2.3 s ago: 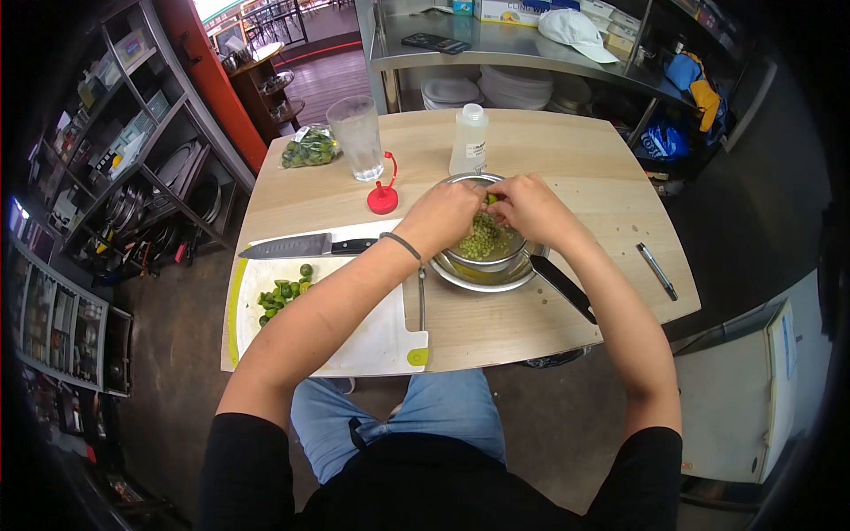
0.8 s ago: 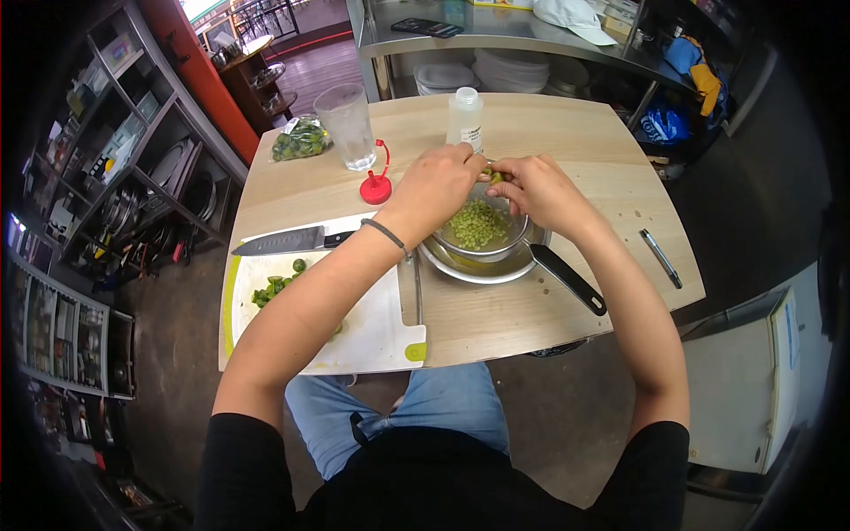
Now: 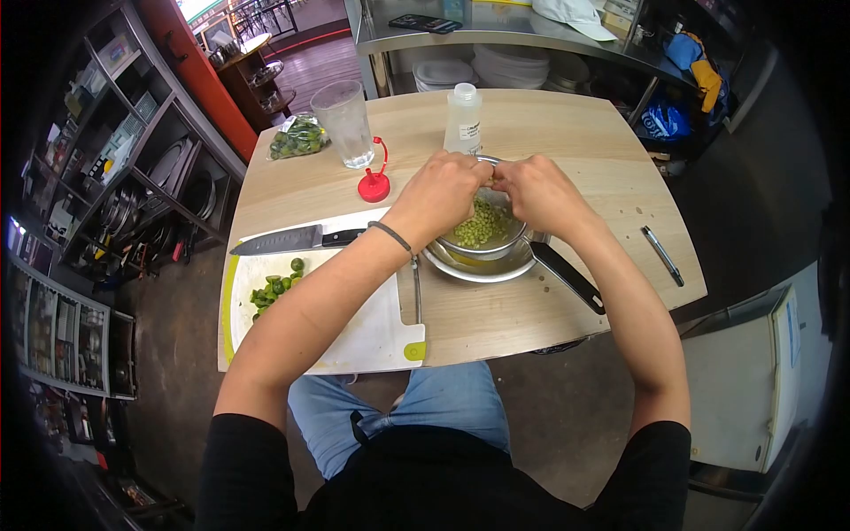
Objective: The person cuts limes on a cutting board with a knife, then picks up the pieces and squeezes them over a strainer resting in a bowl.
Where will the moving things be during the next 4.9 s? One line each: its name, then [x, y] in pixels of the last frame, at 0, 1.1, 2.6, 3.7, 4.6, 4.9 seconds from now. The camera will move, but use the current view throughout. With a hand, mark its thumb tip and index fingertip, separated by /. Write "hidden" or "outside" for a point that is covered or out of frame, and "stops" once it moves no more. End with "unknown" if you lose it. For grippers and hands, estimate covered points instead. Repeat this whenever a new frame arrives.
small green lime half: hidden [422, 239] [351, 274] stops
small green lime half: hidden [387, 216] [346, 261] stops
yellowish lime half: hidden hidden hidden [482, 166] [356, 297] [356, 297]
small dark green lime: hidden hidden [283, 229] [395, 191] [298, 214] [350, 195]
left hand: [464, 183]/[480, 175] [374, 216]/[373, 203] [291, 234]/[291, 216] [402, 197]/[404, 181] [300, 219]/[302, 202] [357, 198]/[353, 184]
right hand: [510, 187]/[501, 181] [413, 246]/[414, 233] [378, 308]/[370, 297] [492, 162]/[481, 156] [308, 253]/[318, 237] [357, 207]/[353, 180]

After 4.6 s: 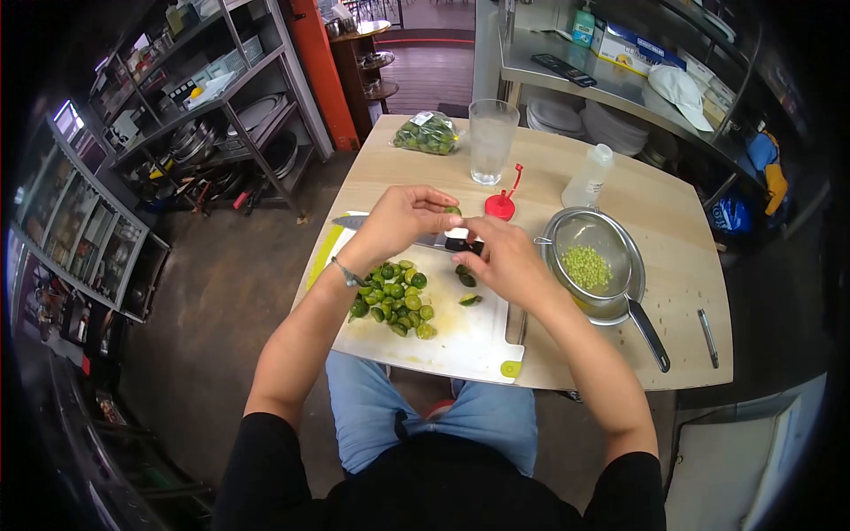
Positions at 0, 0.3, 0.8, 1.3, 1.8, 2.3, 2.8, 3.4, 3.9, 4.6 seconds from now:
black-handled chef's knife: [420, 238] [420, 238] [420, 238] [419, 233] [397, 302] [396, 337] [389, 336] [379, 334] [407, 251] [432, 239]
small dark green lime: [452, 211] [518, 214] [478, 218] [330, 292] [337, 320] hidden hidden hidden [346, 317] [493, 223]
left hand: [458, 216]/[455, 201] [526, 219]/[518, 204] [484, 227]/[481, 208] [337, 298]/[331, 280] [341, 327]/[335, 318] [341, 321]/[335, 316] [340, 318]/[336, 313] [339, 319]/[337, 315] [345, 321]/[337, 313] [488, 211]/[486, 203]
right hand: [455, 251]/[466, 240] [523, 226]/[527, 202] [564, 268]/[564, 254] [450, 242]/[439, 226] [408, 313]/[423, 307] [413, 348]/[428, 348] [411, 352]/[412, 349] [381, 342]/[395, 342] [415, 262]/[420, 249] [504, 229]/[499, 193]

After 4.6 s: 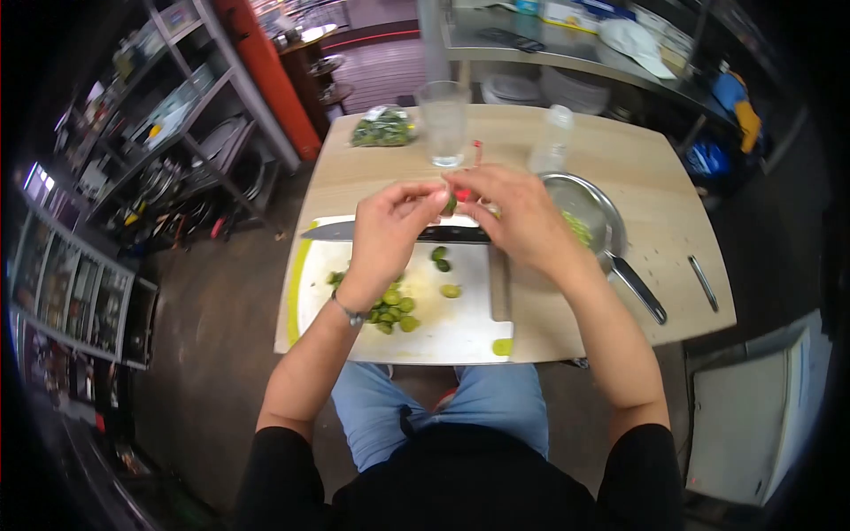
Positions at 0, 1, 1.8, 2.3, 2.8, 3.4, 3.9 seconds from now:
small dark green lime: [450, 203] hidden [583, 194] [588, 191] [595, 187] [491, 253] hidden
left hand: [442, 192]/[441, 185] [559, 206]/[563, 200] [564, 195]/[570, 186] [564, 193]/[574, 188] [575, 189]/[582, 184] [428, 210]/[428, 197] [375, 266]/[375, 252]
right hand: [462, 207]/[450, 172] [589, 207]/[587, 207] [590, 198]/[590, 197] [597, 199]/[597, 197] [600, 193]/[599, 190] [507, 251]/[510, 248] [407, 276]/[409, 264]

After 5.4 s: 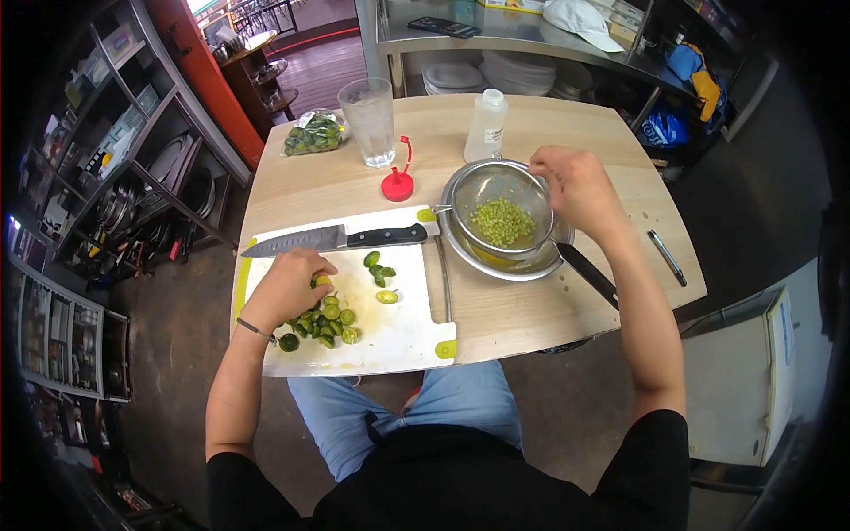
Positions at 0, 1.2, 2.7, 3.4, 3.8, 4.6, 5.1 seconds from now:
green lime half: [538, 170] [518, 194] hidden [390, 284] stops
green lime half: [321, 280] hidden [517, 190] [517, 197] [517, 201] hidden hidden
left hand: [328, 285]/[328, 272] [325, 287]/[330, 271] [406, 250]/[366, 119] [560, 410]/[584, 194] [528, 418]/[523, 234] [312, 260]/[317, 252] [320, 275]/[318, 264]
right hand: [534, 172]/[531, 168] [518, 187]/[521, 185] [516, 199]/[512, 177] [530, 203]/[528, 201] [518, 207]/[516, 196] [530, 165]/[518, 165] [509, 186]/[510, 185]

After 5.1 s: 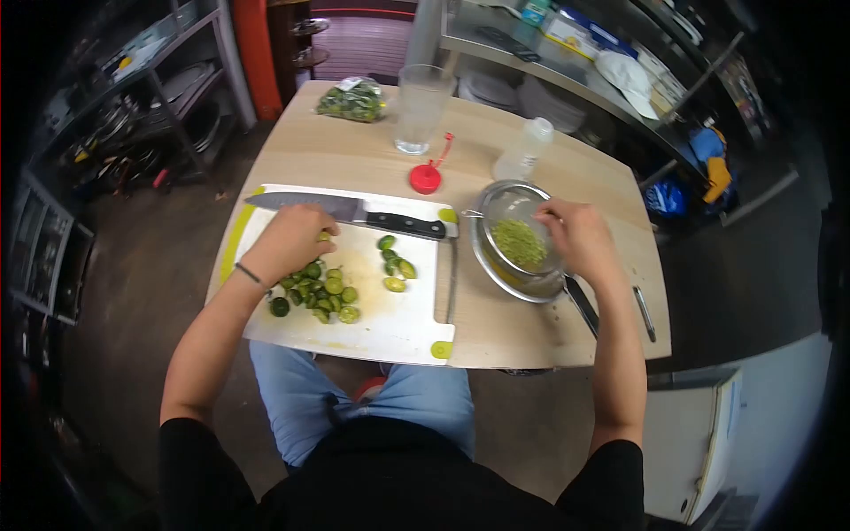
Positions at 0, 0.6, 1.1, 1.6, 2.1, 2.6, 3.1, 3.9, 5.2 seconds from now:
light green lime half: [324, 236] [359, 221] [499, 209] [544, 235] [547, 229] [551, 223] [527, 218] hidden hidden
cut green lime piece: hidden hidden hidden hidden hidden hidden hidden [331, 272] [572, 211]
cut green lime piece: hidden hidden hidden hidden hidden hidden hidden [316, 254] [558, 211]
left hand: [329, 244]/[329, 233] [356, 209]/[360, 196] [453, 206]/[454, 186] [402, 227]/[402, 218] [367, 216]/[368, 207] [354, 224]/[355, 214] [317, 225]/[320, 217] [306, 261]/[315, 250] [564, 216]/[563, 199]
right hand: [544, 214]/[543, 213] [407, 250]/[406, 220] [494, 219]/[493, 198] [543, 235]/[548, 232] [571, 212]/[567, 210] [558, 225]/[555, 219] [530, 218]/[527, 213] [347, 277]/[336, 265] [569, 219]/[570, 197]

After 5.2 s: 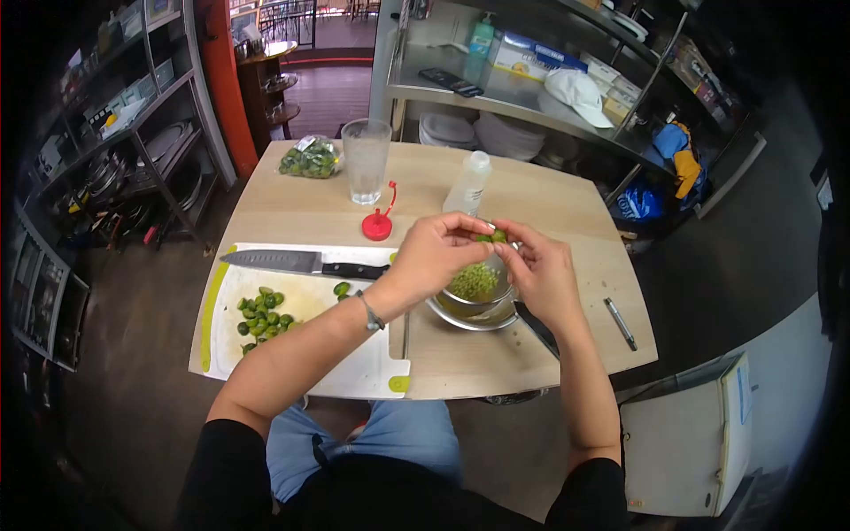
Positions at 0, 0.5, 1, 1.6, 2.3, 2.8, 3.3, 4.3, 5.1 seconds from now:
cut green lime piece: [499, 236] [515, 246] [505, 253] [499, 252] [493, 251] hidden hidden hidden [327, 290]
cut green lime piece: [483, 239] [489, 244] [493, 249] [476, 258] hidden hidden hidden hidden hidden
left hand: [488, 243]/[488, 227] [507, 244]/[501, 234] [497, 252]/[495, 236] [478, 265]/[485, 249] [485, 255]/[487, 246] [476, 269]/[474, 270] [473, 270]/[469, 270] [469, 240]/[469, 236] [286, 273]/[285, 262]
right hand: [496, 245]/[496, 223] [509, 252]/[507, 235] [503, 263]/[504, 247] [493, 267]/[491, 265] [492, 255]/[485, 259] [493, 268]/[496, 265] [500, 270]/[494, 264] [493, 245]/[495, 244] [322, 300]/[326, 284]

